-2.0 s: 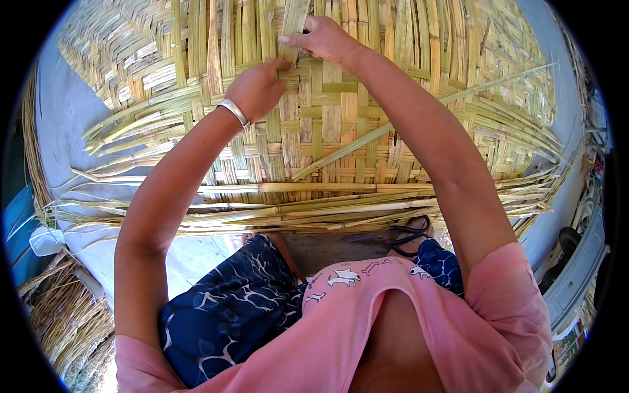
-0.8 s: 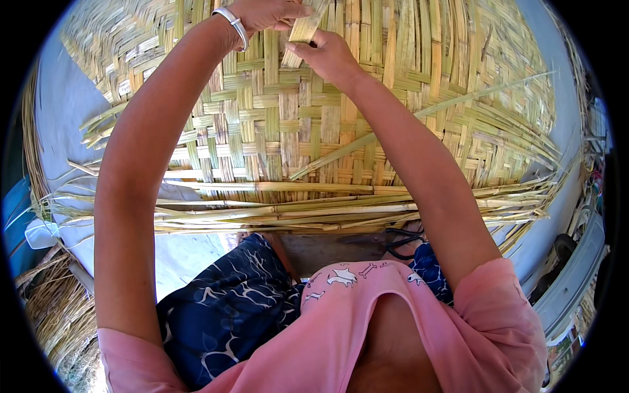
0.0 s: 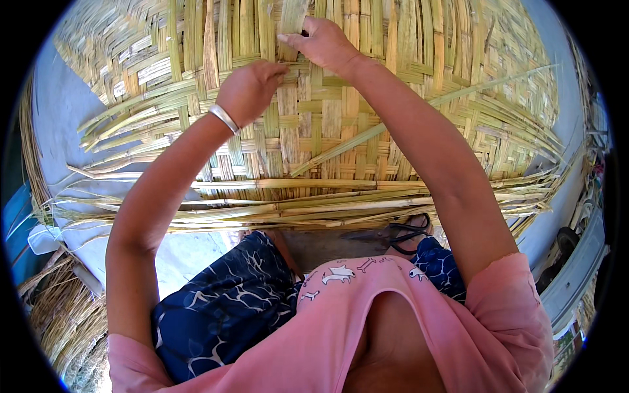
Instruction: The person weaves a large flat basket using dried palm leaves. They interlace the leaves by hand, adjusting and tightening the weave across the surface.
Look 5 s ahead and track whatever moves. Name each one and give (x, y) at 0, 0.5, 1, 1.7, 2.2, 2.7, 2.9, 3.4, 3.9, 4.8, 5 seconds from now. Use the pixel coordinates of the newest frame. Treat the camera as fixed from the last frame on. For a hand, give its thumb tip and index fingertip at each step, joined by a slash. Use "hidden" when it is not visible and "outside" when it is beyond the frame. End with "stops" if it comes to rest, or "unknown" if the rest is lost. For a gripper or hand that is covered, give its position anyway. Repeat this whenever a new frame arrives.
long yellow palm leaf strip: (314, 183) (314, 183) (314, 183) (314, 183) (314, 183) (314, 183) (314, 183) (314, 183) (314, 183) (370, 172) (380, 159)
left hand: (279, 75)/(285, 65) (264, 93)/(280, 67) (282, 81)/(281, 65) outside outside outside/(290, 2) (284, 6)/(276, 3) (288, 13)/outside (284, 163)/(281, 149) (263, 169)/(252, 156) (237, 152)/(233, 139)
right hand: (281, 39)/(297, 39) (278, 41)/(295, 36) (277, 42)/(298, 40) (275, 50)/(286, 43) (276, 35)/(287, 31) (286, 36)/(296, 27) (299, 48)/(301, 40) (300, 56)/(296, 50) (399, 120)/(386, 116) (433, 186)/(436, 172) (445, 184)/(450, 176)

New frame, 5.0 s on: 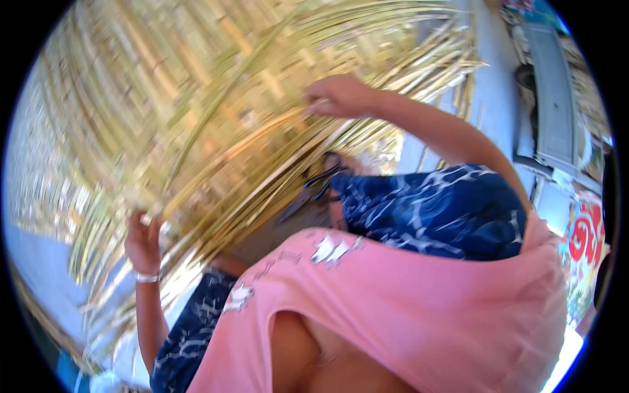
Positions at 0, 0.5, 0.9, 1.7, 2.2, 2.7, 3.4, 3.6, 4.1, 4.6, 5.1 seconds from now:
long yellow palm leaf strip: (241, 145) (219, 149) (99, 97) hidden (223, 80) (186, 105) (132, 29) outside (193, 7) (211, 22) (210, 17)
bunch of orange-tan palm leaf strips: hidden hidden hidden hidden hidden (148, 71) (148, 71) (148, 71) (144, 62) (138, 61) (138, 50)
left hand: (153, 221)/(145, 214) (98, 235)/(98, 247) (60, 243)/(48, 242) unknown
right hand: (310, 113)/(315, 104) (300, 123)/(305, 114) (138, 76)/(156, 77) unknown

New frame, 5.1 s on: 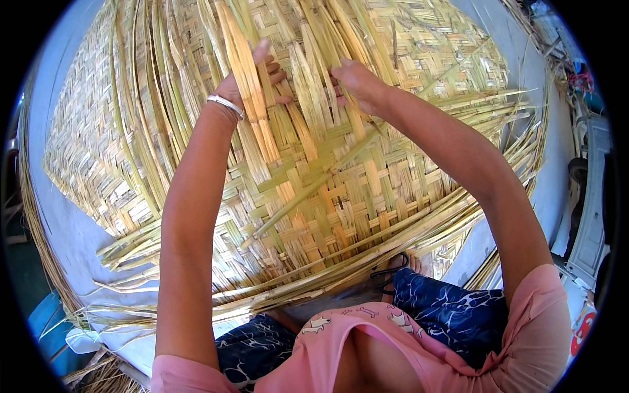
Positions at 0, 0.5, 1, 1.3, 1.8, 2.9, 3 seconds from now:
long yellow palm leaf strip: (336, 79) (281, 71) (235, 111) (236, 129) (226, 137) stops
bunch of orange-tan palm leaf strips: (248, 84) (237, 80) (252, 99) stops
left hand: (261, 43)/(277, 57) (226, 52)/(236, 46) (168, 155)/(168, 144) (163, 160)/(163, 150) (158, 164)/(156, 159) (127, 191)/(127, 186) (129, 190)/(129, 186)
right hand: (327, 71)/(324, 72) (331, 95)/(323, 97) (344, 94)/(353, 101) (343, 92)/(348, 88) (344, 90)/(357, 90) (347, 89)/(350, 85) (345, 89)/(350, 85)

